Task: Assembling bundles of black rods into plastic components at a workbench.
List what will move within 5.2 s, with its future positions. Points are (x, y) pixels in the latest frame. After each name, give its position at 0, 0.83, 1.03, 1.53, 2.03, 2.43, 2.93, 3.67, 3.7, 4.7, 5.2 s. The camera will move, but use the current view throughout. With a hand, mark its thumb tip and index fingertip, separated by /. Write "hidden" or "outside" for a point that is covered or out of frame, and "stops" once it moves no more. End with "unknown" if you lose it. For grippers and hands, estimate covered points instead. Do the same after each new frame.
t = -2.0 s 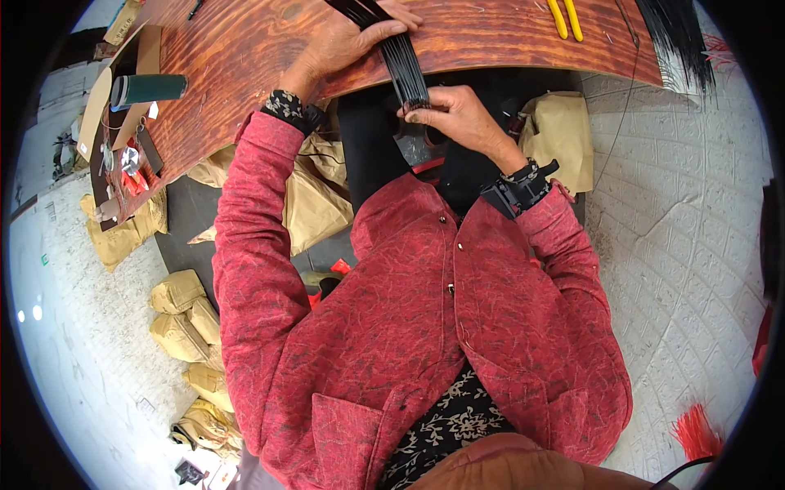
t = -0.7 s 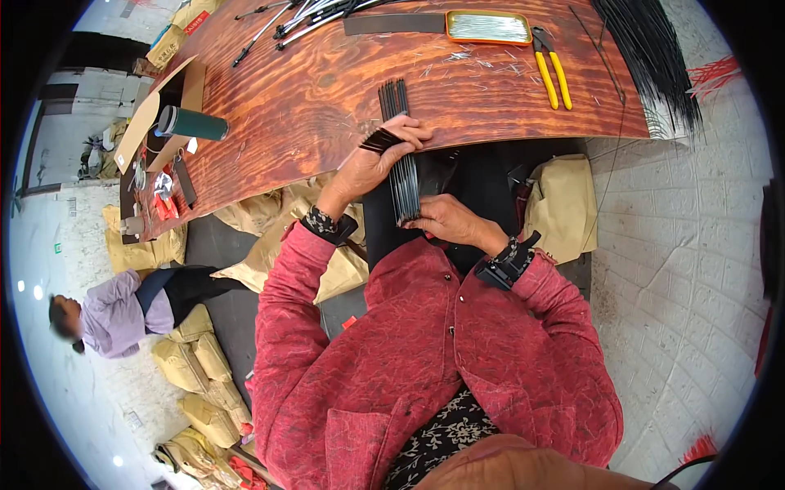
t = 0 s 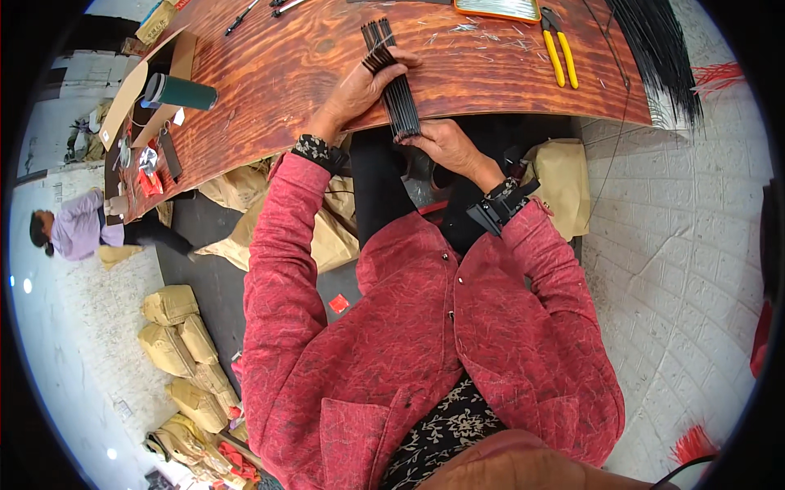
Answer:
bundle of black rods: (395, 86) (400, 125) (398, 131) (408, 104) (408, 95) (401, 101) (403, 105) (411, 136) (412, 144) (419, 173) (424, 179)
left hand: (402, 64)/(412, 64) (414, 95)/(427, 104) (414, 103)/(428, 114) (417, 82)/(433, 95) (403, 156)/(450, 102) (416, 131)/(435, 101) (413, 113)/(434, 98) (414, 143)/(443, 116) (415, 148)/(445, 122) (425, 171)/(450, 154) (438, 179)/(458, 164)
right hand: (409, 140)/(402, 135) (398, 189)/(390, 188) (399, 200)/(391, 197) (410, 168)/(398, 173) (407, 165)/(400, 172) (396, 172)/(386, 175) (397, 162)/(383, 159) (401, 172)/(398, 153) (403, 181)/(400, 161) (429, 231)/(427, 179) (483, 171)/(486, 145)

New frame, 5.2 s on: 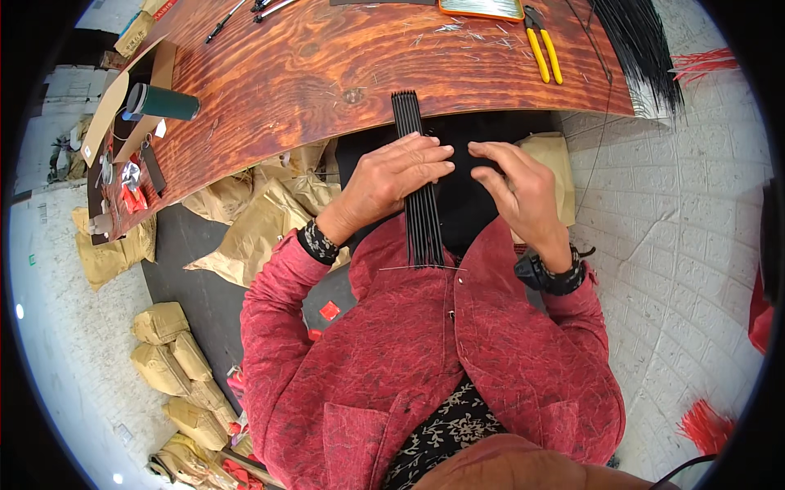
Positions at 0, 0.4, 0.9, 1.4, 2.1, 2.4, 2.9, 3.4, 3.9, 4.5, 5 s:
bundle of black rods: (417, 181) (409, 190) (416, 190) (421, 187) (415, 178) (417, 176) (405, 180) (399, 155) (404, 169) stops
thin silver wire: hidden hidden hidden hidden hidden (471, 33) (457, 86) (454, 66) (441, 73) (413, 79) (400, 83)
left hand: (431, 180)/(451, 164) (428, 190)/(445, 173) (427, 194)/(447, 181) (429, 198)/(450, 185) (423, 188)/(444, 179) (425, 185)/(446, 176) (417, 183)/(435, 172) (408, 150)/(426, 135) (413, 170)/(434, 159) (416, 172)/(434, 162) (419, 174)/(435, 164)
right hand: (476, 170)/(478, 145) (478, 76)/(476, 66) (481, 1)/outside outside outside (488, 30)/(483, 22) (462, 93)/(453, 85) (464, 65)/(455, 57) (456, 75)/(444, 69) (445, 84)/(425, 69) (434, 85)/(410, 75)

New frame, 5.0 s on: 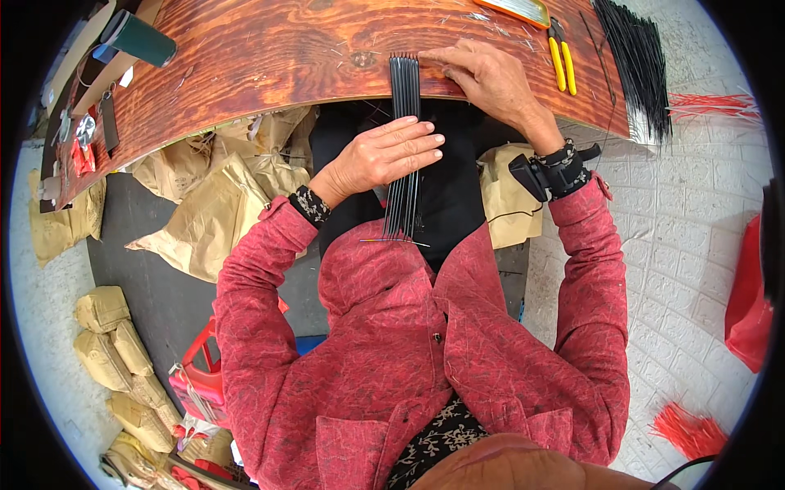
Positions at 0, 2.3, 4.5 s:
thin silver wire: (415, 58) (409, 63) (394, 63)
right hand: (450, 68)/(428, 51) (434, 63)/(428, 57) (429, 61)/(411, 54)

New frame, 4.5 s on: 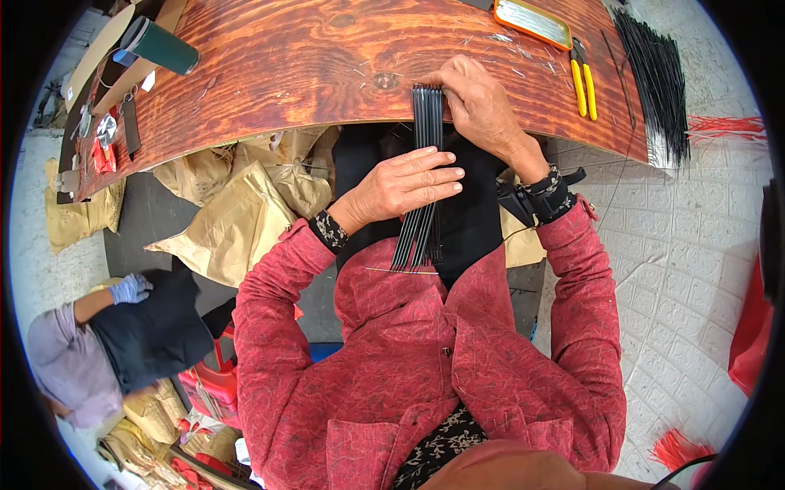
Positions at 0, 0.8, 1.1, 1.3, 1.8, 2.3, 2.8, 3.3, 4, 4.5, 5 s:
bundle of black rods: hidden (425, 175) (418, 148) (429, 112) (445, 185) (428, 200) (423, 211) (435, 185) (449, 146) (476, 109) (479, 121)
thin silver wire: (417, 86) (422, 80) (431, 86) hidden hidden hidden hidden (411, 84) (440, 56) (467, 43) (463, 51)
right hand: (451, 85)/(433, 77) (508, 80)/(487, 58) (516, 103)/(493, 77) (516, 138)/(492, 78) (444, 165)/(412, 159) (427, 159)/(405, 168) (411, 158)/(398, 168) (423, 126)/(401, 127) (460, 97)/(423, 114) (484, 87)/(462, 110) (479, 92)/(456, 117)

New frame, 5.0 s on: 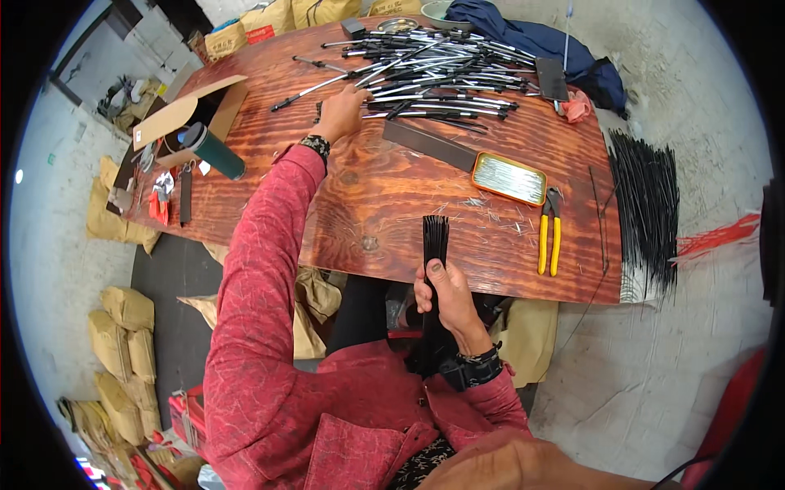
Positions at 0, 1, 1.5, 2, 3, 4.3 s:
bundle of black rods: (434, 282) (400, 323) (366, 336) (377, 320) (354, 319) (344, 317)
metal shaft with black plastic cap: (368, 83) (307, 283) (302, 292) (322, 298) (333, 306) (328, 316)
thin silver wire: (429, 219) (379, 251) (350, 274) (376, 260) (347, 269) (326, 278)
left hand: (365, 110)/(366, 98) (305, 292)/(317, 284) (292, 287)/(270, 270) (314, 266)/(317, 238) (331, 282)/(329, 250) (302, 303)/(310, 266)
right hand: (434, 258)/(419, 275) (404, 300)/(393, 310) (363, 311)/(357, 322) (378, 299)/(370, 304) (351, 311)/(342, 313) (335, 321)/(344, 316)

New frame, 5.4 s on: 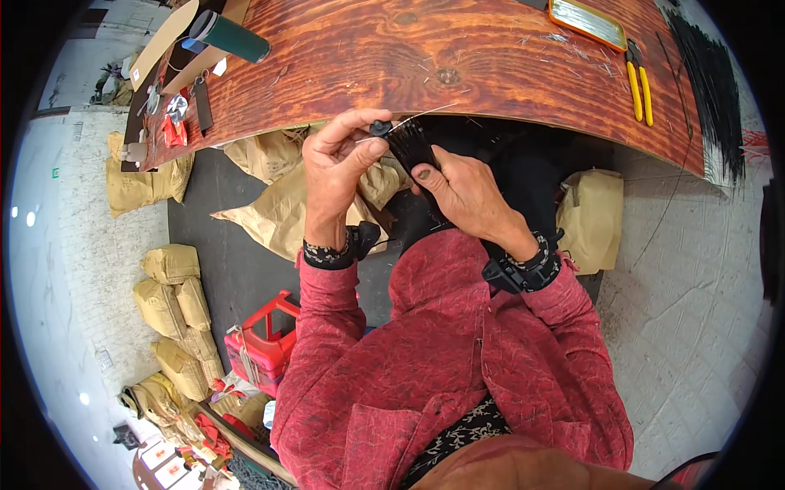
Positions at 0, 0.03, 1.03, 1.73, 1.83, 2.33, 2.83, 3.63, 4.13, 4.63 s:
bundle of black rods: (421, 165) (420, 168) (409, 165) (403, 161) (400, 166) (402, 162) (395, 145) (401, 161) (407, 169) (403, 159)
metal shaft with black plastic cap: (406, 169) (406, 171) (400, 173) (394, 164) (393, 168) (396, 163) (390, 145) (393, 160) (399, 170) (398, 160)
thin silver wire: (415, 116) (414, 119) (408, 118) (402, 108) stops
left hand: (384, 141)/(379, 108) (383, 142)/(379, 110) (381, 150)/(381, 114) (368, 134)/(374, 106) (366, 140)/(375, 111) (365, 135)/(380, 102) (357, 112)/(366, 88) (347, 124)/(369, 100) (354, 130)/(376, 106) (364, 126)/(370, 98)
right hand: (415, 167)/(428, 170) (414, 169)/(429, 171) (413, 169)/(416, 156) (403, 166)/(411, 141) (403, 166)/(411, 145) (399, 167)/(410, 151) (396, 146)/(411, 139) (394, 161)/(421, 151) (403, 173)/(415, 155) (399, 161)/(417, 148)

